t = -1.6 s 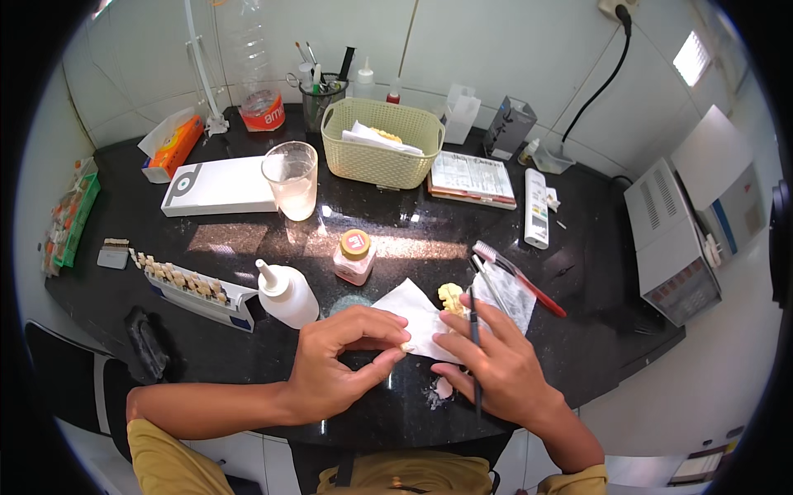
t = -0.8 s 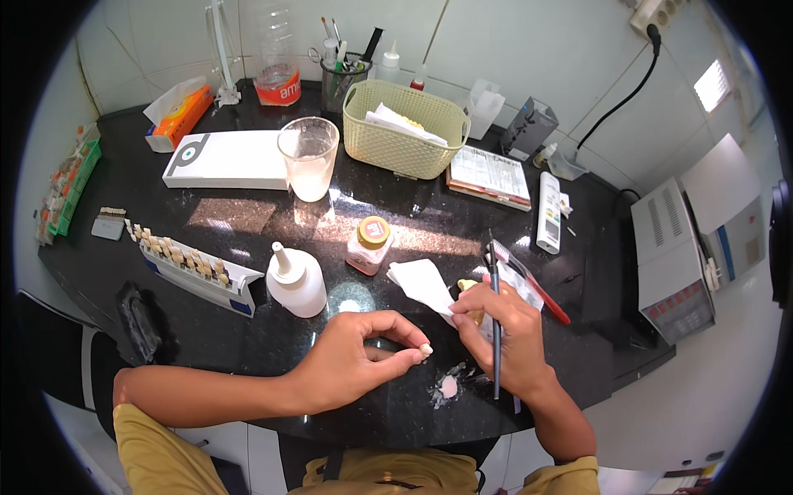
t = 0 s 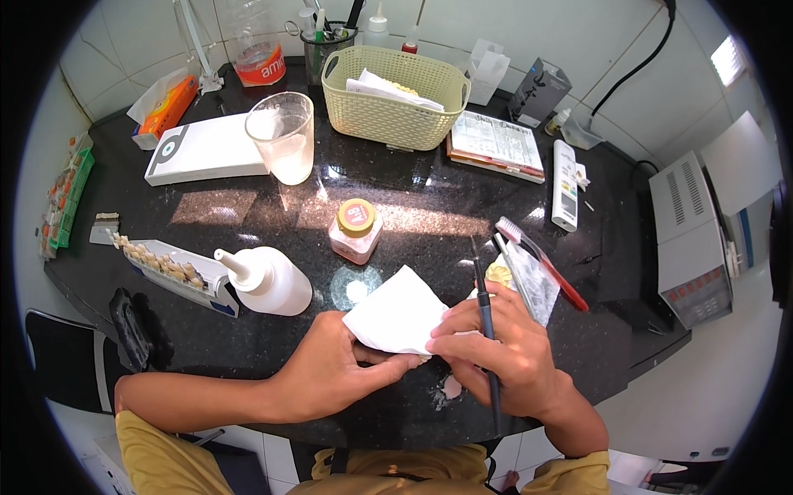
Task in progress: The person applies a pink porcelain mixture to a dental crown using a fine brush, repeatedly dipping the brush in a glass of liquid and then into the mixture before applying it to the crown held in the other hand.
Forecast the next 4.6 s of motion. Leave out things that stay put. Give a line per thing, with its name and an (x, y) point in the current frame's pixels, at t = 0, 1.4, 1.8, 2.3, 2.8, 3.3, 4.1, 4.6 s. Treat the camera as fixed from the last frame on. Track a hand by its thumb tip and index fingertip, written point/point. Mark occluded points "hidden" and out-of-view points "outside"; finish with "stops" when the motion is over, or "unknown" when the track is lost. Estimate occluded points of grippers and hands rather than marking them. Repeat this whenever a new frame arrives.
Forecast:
small white dental crown bridge: hidden (418, 363) (415, 332) (416, 336) (414, 331) (413, 330) (417, 338) (419, 346)
fine dark-handled brush: (488, 334) (564, 294) (531, 298) (543, 301) (550, 297) (514, 321) (497, 336) (499, 344)
folded white paper tissue: (399, 316) (403, 295) stops
yellow plaster dental model: (498, 276) (498, 276) (489, 291) (510, 287) (508, 292) (470, 310) (438, 326) (438, 336)
left hand: (415, 364)/(416, 339) (405, 367)/(415, 351) (408, 341)/(412, 327) (410, 339)/(418, 327) (405, 331)/(413, 320) (400, 329)/(408, 315) (403, 338)/(410, 323) (406, 346)/(417, 330)
right hand: (451, 358)/(438, 344) (523, 277)/(536, 258) (487, 313)/(501, 272) (504, 293)/(507, 270) (518, 289)/(494, 253) (464, 348)/(467, 266) (443, 365)/(450, 282) (441, 376)/(448, 296)

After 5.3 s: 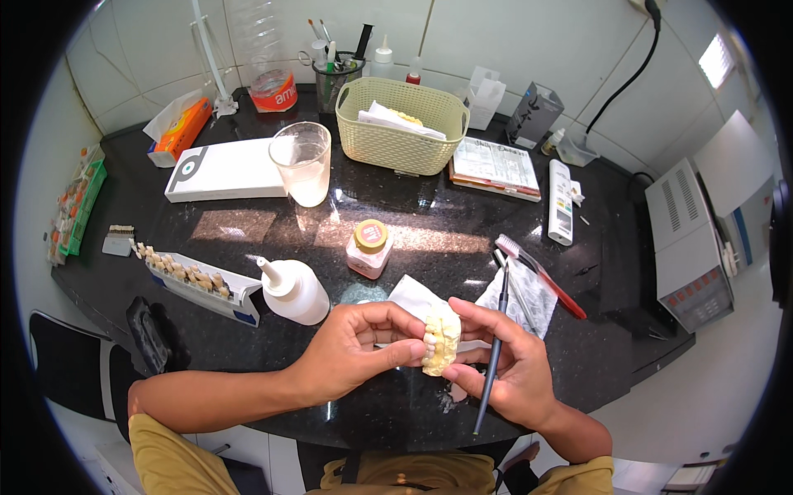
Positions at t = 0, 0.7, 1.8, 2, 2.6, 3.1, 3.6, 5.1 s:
small white dental crown bridge: (429, 348) (432, 347) (434, 360) (435, 359) (435, 363) (440, 356) (439, 358) (436, 367)
fine dark-handled brush: (497, 344) (498, 345) (512, 357) (513, 358) (514, 357) (500, 359) (500, 355) (517, 357)
yellow plaster dental model: (441, 340) (442, 340) (447, 357) (447, 357) (447, 359) (447, 348) (445, 349) (452, 360)
left hand: (418, 348)/(421, 336) (422, 352)/(428, 336) (421, 364)/(431, 355) (421, 365)/(433, 354) (422, 371)/(436, 358) (422, 363)/(435, 347) (426, 368)/(434, 352) (422, 374)/(440, 358)
right hand: (444, 372)/(452, 301) (445, 375)/(454, 305) (433, 402)/(461, 330) (435, 400)/(463, 331) (436, 396)/(462, 338) (451, 383)/(457, 309) (449, 385)/(457, 310) (440, 400)/(466, 338)

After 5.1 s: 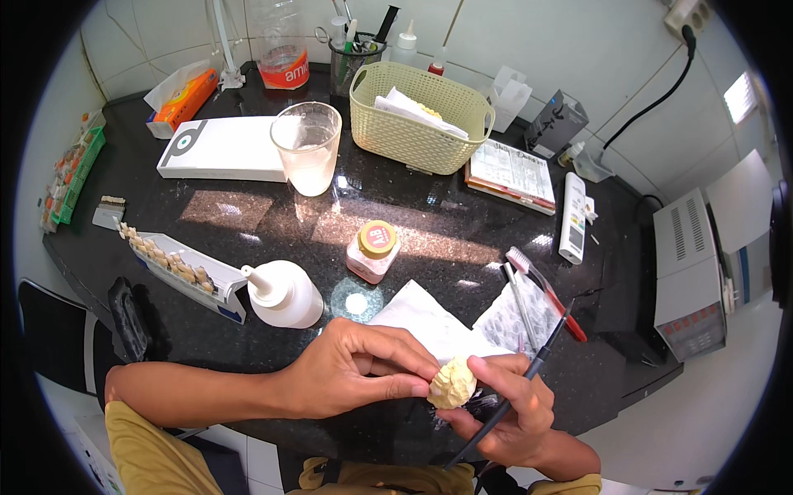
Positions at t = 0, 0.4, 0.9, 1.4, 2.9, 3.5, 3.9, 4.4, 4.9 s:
fine dark-handled brush: (520, 384) (521, 384) (517, 385) (511, 382) (510, 382) (501, 380) stops
left hand: (418, 392)/(439, 377) (418, 394)/(440, 376) (419, 391)/(436, 376) (418, 389)/(433, 373) (419, 389)/(431, 375) stops
right hand: (434, 419)/(471, 361) (433, 422)/(469, 362) (431, 421)/(468, 358) (437, 414)/(465, 347) (438, 413)/(462, 344) (440, 413)/(456, 335) stops

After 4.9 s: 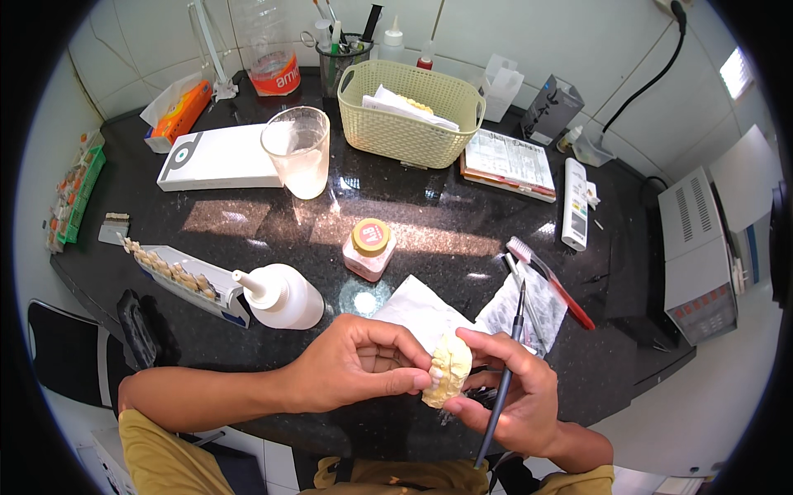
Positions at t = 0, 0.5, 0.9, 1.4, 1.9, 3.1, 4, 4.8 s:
small white dental crown bridge: (435, 377) (431, 373) (428, 378) (432, 435) (436, 394) (421, 377) stops
fine dark-handled brush: (507, 374) (513, 372) (549, 319) (620, 271) (324, 79) (524, 452) (579, 372) (515, 452)
yellow plaster dental model: (447, 370) (454, 369) (514, 300) stops
left hand: (419, 382)/(430, 369) (418, 377)/(429, 364) (415, 383)/(423, 367) (422, 429)/(428, 421) (422, 395)/(423, 385) (409, 380)/(417, 366) stops
right hand: (446, 404)/(458, 327) (453, 403)/(471, 326) (523, 332)/(528, 280) (616, 250)/(597, 200) (302, 106)/(328, 103) (499, 445)/(510, 436) (565, 354)/(572, 348) (485, 443)/(500, 435)

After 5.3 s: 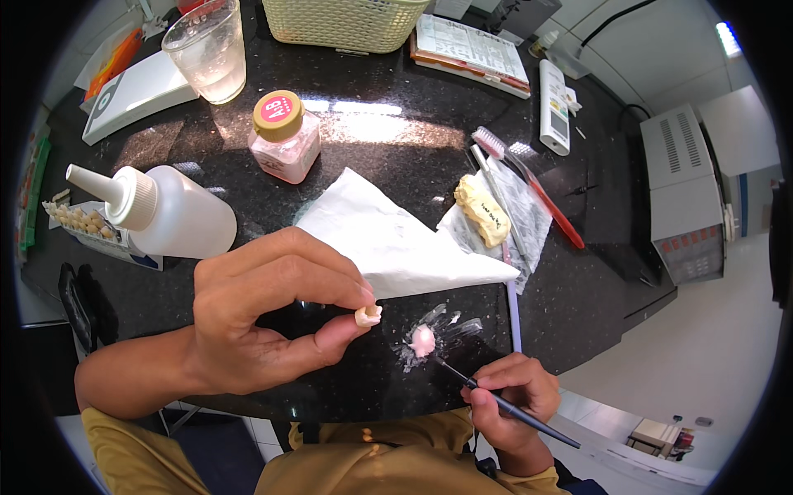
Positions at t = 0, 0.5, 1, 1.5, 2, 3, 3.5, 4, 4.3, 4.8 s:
small white dental crown bridge: (368, 316) (368, 316) (369, 318) (387, 353) (391, 355) stops
fine dark-handled brush: (506, 405) (509, 406) (506, 407) (472, 424) (468, 425) (465, 426) (463, 424) (461, 425) (461, 425) (468, 425)
left hand: (358, 317)/(359, 301) (355, 316)/(364, 298) (359, 319)/(358, 302) (370, 352)/(380, 340) (371, 350)/(388, 344) stops
right hand: (465, 391)/(483, 381) (468, 392)/(487, 384) (467, 392)/(485, 383) (448, 439)/(478, 417) (441, 433)/(474, 412) (435, 432)/(469, 411) (433, 435)/(469, 412) (431, 432)/(466, 410) (433, 432)/(466, 411) (445, 428)/(472, 405)

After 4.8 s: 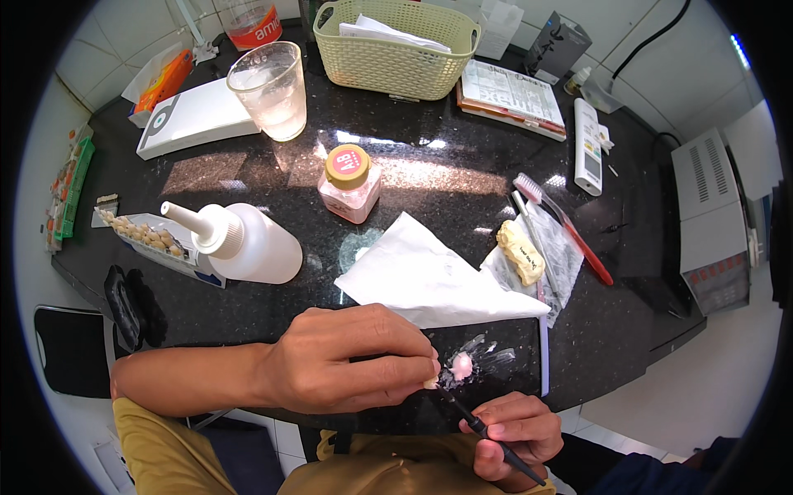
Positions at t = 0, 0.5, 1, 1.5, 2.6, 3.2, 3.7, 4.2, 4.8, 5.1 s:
small white dental crown bridge: (431, 379) (432, 379) (432, 374) (433, 374) (442, 416) (433, 333) (434, 332) (433, 332) (433, 331) (433, 352)
fine dark-handled brush: (493, 441) (492, 441) (487, 440) (486, 440) (463, 292) (538, 278) (529, 291) (522, 304) (534, 296) (601, 276)
folded white paper tissue: (424, 278) (424, 278) (424, 278) (424, 278) (392, 274) (464, 274) (438, 300) (436, 312) (434, 310) (447, 255)
left hand: (413, 371)/(433, 366) (413, 372)/(433, 366) (413, 368)/(429, 362) (414, 371)/(428, 363) (427, 413)/(432, 402) (418, 347)/(428, 328) (419, 348)/(423, 328) (418, 339)/(423, 324) (415, 344)/(422, 326) (418, 357)/(432, 337)
right hand: (472, 443)/(498, 423) (467, 444)/(496, 423) (460, 447)/(494, 428) (460, 445)/(491, 427) (424, 314)/(426, 285) (465, 281)/(472, 264) (469, 318)/(448, 292) (477, 345)/(440, 311) (476, 325)/(454, 288) (561, 321)/(548, 227)

